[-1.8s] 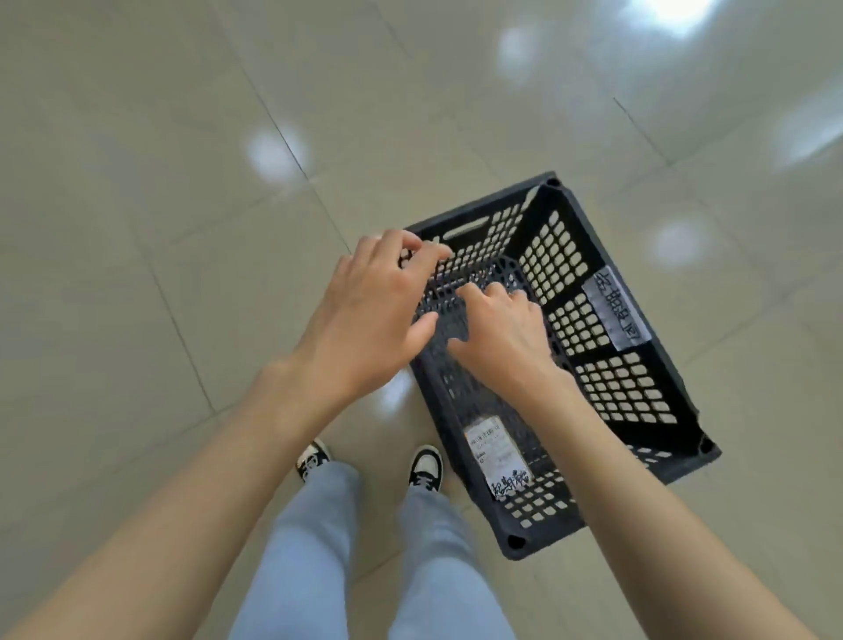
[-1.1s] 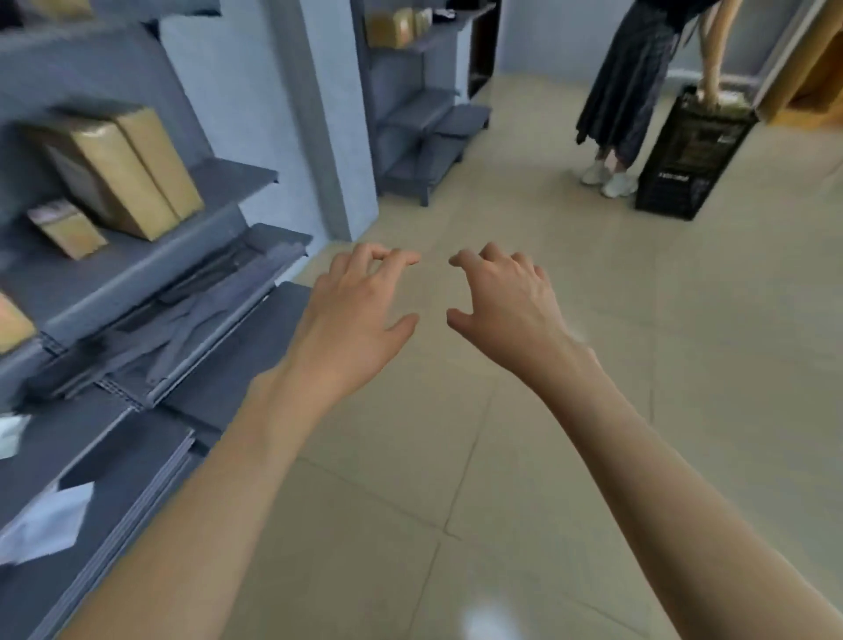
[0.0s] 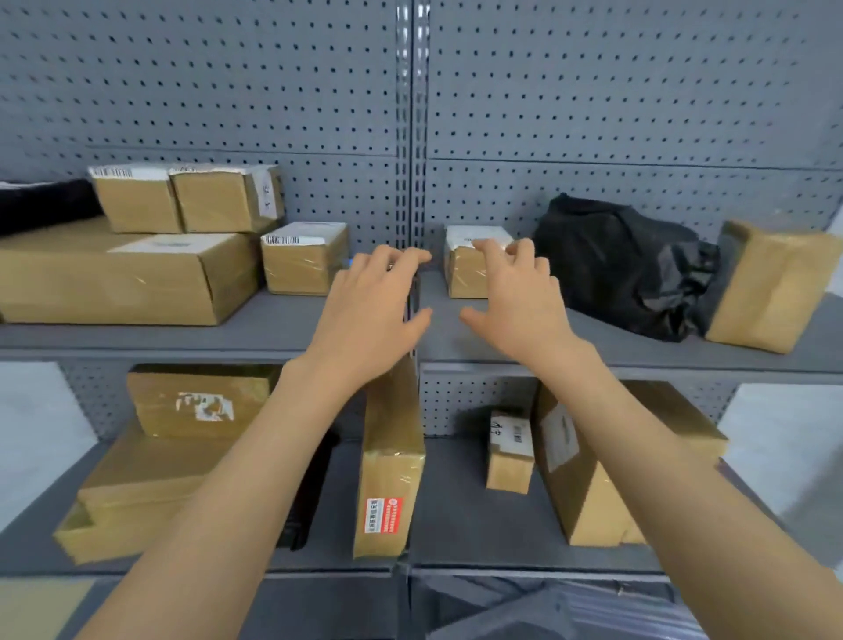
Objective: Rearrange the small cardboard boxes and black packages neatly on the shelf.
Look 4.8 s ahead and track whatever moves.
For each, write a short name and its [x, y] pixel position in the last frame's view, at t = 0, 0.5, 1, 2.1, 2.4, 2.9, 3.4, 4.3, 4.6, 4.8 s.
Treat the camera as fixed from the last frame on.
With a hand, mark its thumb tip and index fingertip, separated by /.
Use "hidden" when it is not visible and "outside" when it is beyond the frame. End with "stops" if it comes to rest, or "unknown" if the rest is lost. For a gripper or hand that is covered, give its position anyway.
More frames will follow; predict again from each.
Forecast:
small cardboard box with white label on top: [474, 261] [474, 261] [440, 169] [373, 265] [363, 263] stops
crumpled black plastic package with white label: [623, 267] [623, 267] [623, 267] [623, 267] [623, 267] [599, 261] [467, 198] [469, 278] stops
left hand: [431, 302]/[427, 246] [421, 263]/[421, 228] [422, 184]/[409, 163] [357, 233]/[342, 208] [424, 220]/[416, 186] [579, 266]/[567, 222] [480, 209]/[469, 203] [477, 270]/[474, 264] [471, 282]/[471, 245] [530, 264]/[526, 225]
right hand: [463, 307]/[481, 244] [442, 268]/[497, 226] [408, 227]/[492, 155] [386, 273]/[401, 243] [477, 238]/[499, 200] [602, 271]/[656, 226] [476, 268]/[477, 220] [489, 269]/[498, 271] [525, 255]/[546, 245] [643, 240]/[683, 211]

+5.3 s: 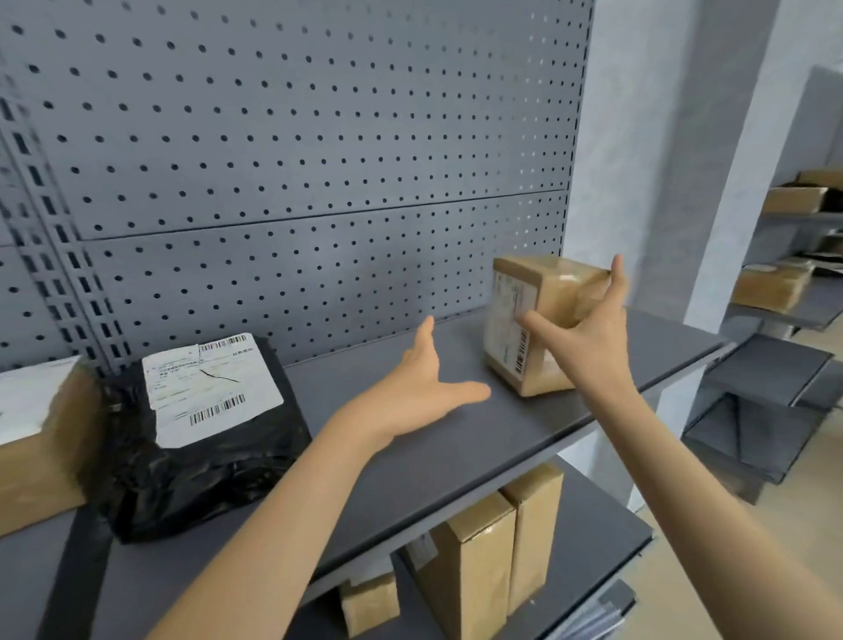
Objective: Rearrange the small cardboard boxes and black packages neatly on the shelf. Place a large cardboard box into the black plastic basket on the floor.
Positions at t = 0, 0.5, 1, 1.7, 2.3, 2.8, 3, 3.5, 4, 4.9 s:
small oblong cardboard box with wraparound label: [543, 323] [437, 300] [360, 310] [345, 340] [340, 337] [343, 326] stops
left hand: [492, 383]/[435, 311] [442, 368]/[384, 263] [395, 368]/[307, 295] [329, 341]/[287, 320] [302, 341]/[281, 300] [276, 373]/[256, 318] [110, 466]/[85, 383] unknown
right hand: [516, 311]/[617, 251] [464, 254]/[425, 270] [393, 296]/[384, 304] [361, 310]/[358, 308] [361, 295]/[388, 278] [272, 348]/[292, 282] [73, 457]/[109, 340] unknown

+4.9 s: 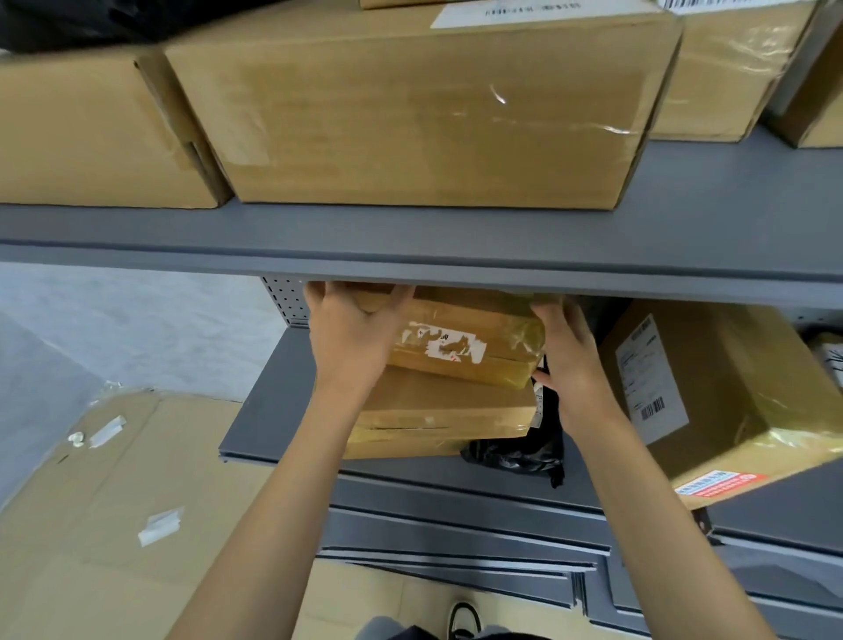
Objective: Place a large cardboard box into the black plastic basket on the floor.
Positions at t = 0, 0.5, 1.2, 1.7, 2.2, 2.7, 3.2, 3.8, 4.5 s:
cardboard box with torn sticker and handwritten note: [448, 337] [446, 353] [398, 616] outside hidden hidden hidden hidden hidden
left hand: [410, 280]/[357, 253] [390, 352]/[324, 327] outside/[203, 549] outside unknown
right hand: [534, 298]/[545, 285] [545, 369]/[557, 339] outside unknown

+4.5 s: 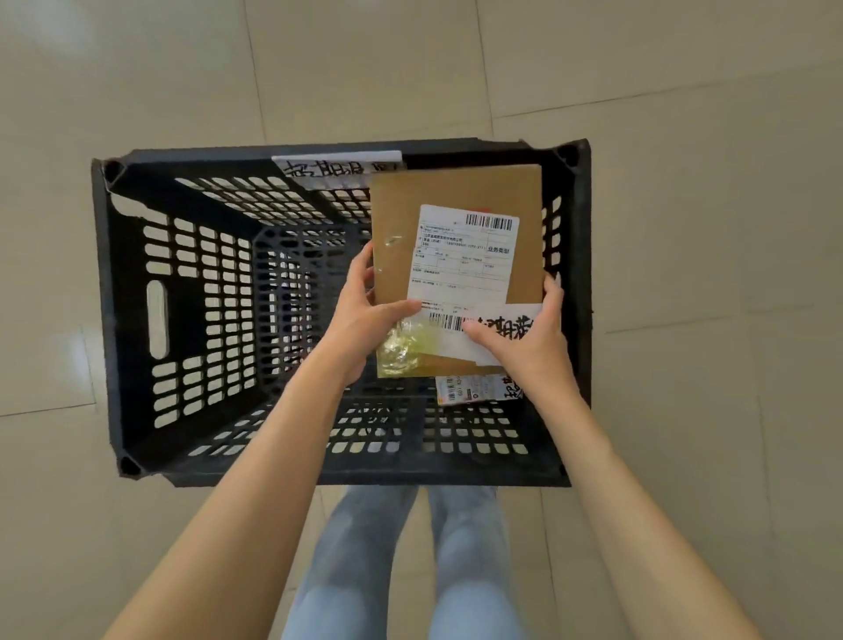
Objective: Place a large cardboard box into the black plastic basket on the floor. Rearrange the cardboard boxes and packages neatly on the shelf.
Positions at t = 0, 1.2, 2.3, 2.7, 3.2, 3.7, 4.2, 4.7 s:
cardboard box with torn sticker and handwritten note: [457, 271] [459, 279] outside hidden hidden hidden hidden hidden
left hand: [420, 306]/[378, 242] [423, 311]/[382, 260] unknown
right hand: [462, 324]/[534, 267] [464, 319]/[514, 271] outside unknown

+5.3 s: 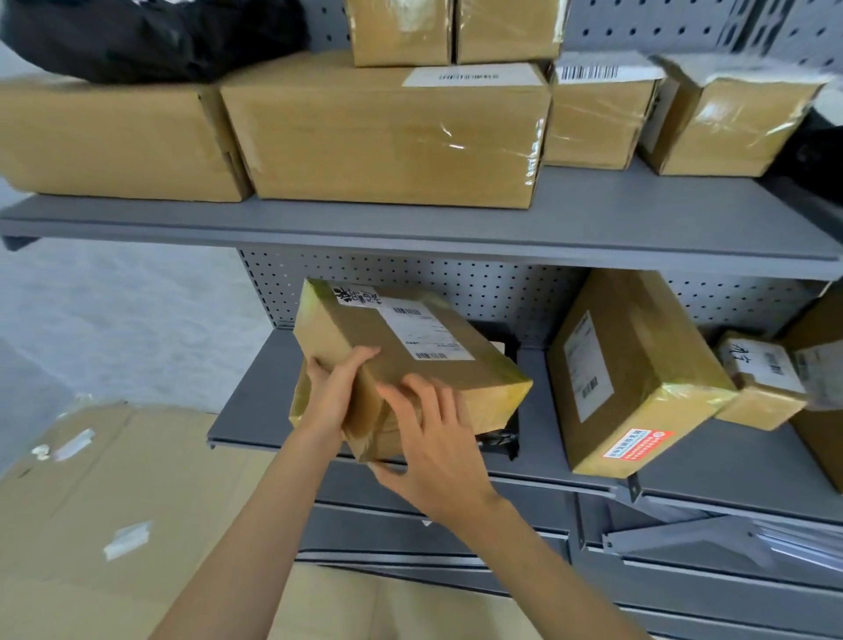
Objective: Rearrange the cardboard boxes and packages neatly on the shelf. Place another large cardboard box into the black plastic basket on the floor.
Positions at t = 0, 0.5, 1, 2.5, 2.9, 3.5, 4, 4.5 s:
large square cardboard box with handwritten note: [408, 363] [369, 349] [392, 335] [580, 584] hidden hidden hidden hidden
left hand: [380, 344]/[339, 349] [334, 369]/[323, 364] [308, 369]/[275, 407] [466, 536]/[464, 490] unknown
right hand: [368, 462]/[387, 382] [467, 348]/[530, 357] [464, 361]/[484, 338] outside unknown

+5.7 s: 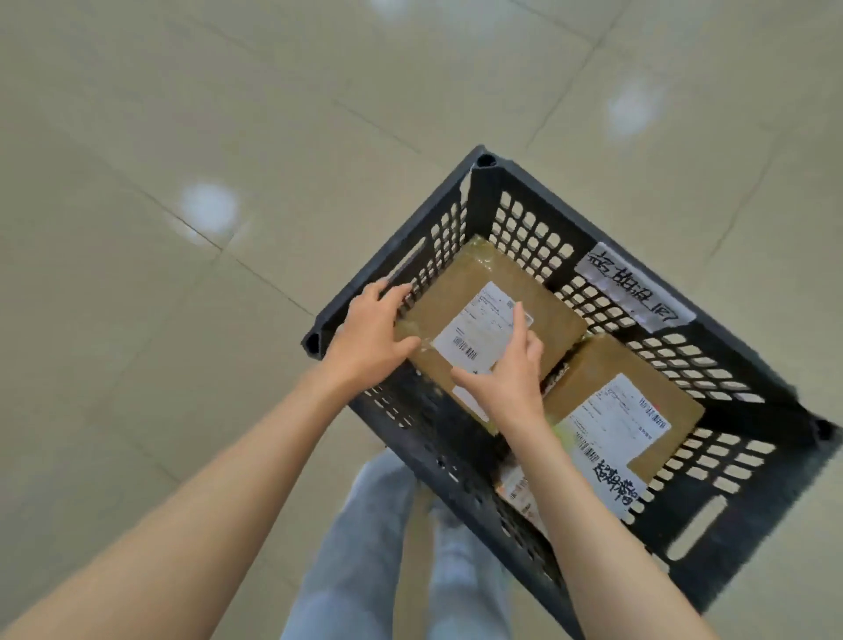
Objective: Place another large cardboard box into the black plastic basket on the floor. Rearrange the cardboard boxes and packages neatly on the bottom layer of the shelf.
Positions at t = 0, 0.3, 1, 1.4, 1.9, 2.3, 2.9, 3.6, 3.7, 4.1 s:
left hand: [420, 334]/[408, 275] [141, 459]/[60, 374] unknown
right hand: [451, 368]/[520, 298] [236, 445]/[294, 297] unknown

